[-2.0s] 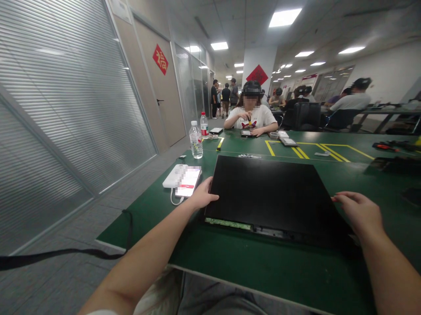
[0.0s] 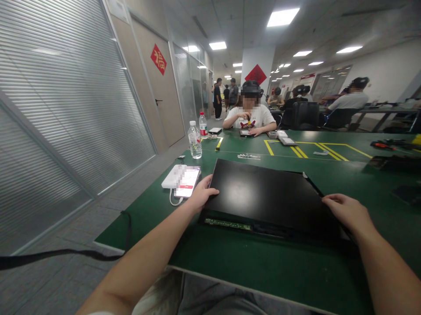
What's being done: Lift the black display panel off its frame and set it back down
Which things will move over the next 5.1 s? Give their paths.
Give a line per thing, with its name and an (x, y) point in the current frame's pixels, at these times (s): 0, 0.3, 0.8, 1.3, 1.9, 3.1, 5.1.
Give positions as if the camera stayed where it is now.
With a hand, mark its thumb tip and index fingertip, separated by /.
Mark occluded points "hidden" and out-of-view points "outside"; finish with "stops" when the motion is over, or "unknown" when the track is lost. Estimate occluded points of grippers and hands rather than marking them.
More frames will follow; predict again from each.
left hand: (219, 193)/(221, 177) (219, 192)/(220, 175) (219, 192)/(220, 174) (221, 196)/(223, 180) (222, 197)/(223, 181) (221, 194)/(221, 179) (219, 196)/(219, 189)

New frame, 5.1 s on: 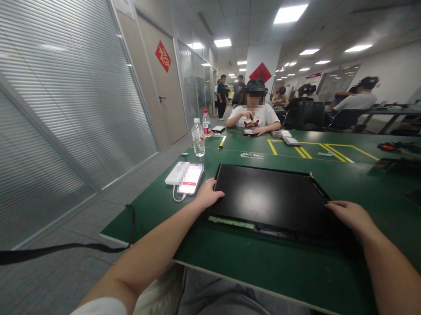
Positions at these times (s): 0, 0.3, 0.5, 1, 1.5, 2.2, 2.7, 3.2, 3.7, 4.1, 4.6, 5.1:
left hand: (222, 194)/(222, 187) (221, 193)/(221, 182) (227, 202)/(226, 184) (222, 218)/(235, 200) (221, 218)/(236, 200) (222, 200)/(224, 187) (213, 193)/(215, 192) (214, 188)/(220, 184) (218, 184)/(216, 176) (218, 183)/(215, 175) (221, 185)/(215, 174) (223, 182)/(222, 177)

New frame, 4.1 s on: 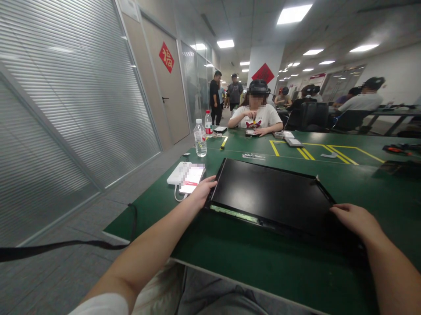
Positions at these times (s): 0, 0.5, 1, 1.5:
left hand: (219, 183)/(217, 175) (222, 185)/(217, 175) (225, 183)/(224, 177) (222, 181)/(223, 182)

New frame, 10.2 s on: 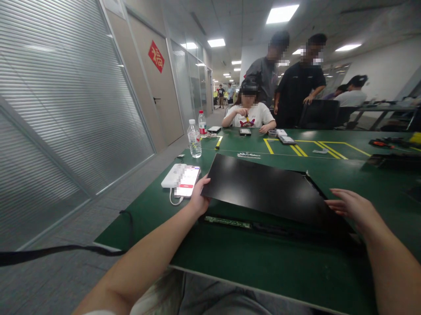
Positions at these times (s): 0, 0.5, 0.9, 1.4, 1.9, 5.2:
black display panel: (264, 186) (264, 184) (265, 183) (265, 184) (267, 181) (274, 186)
left hand: (211, 179)/(216, 171) (210, 179)/(216, 171) (212, 180)/(218, 168) (211, 181)/(218, 167) (213, 184)/(220, 169) (222, 193)/(217, 175)

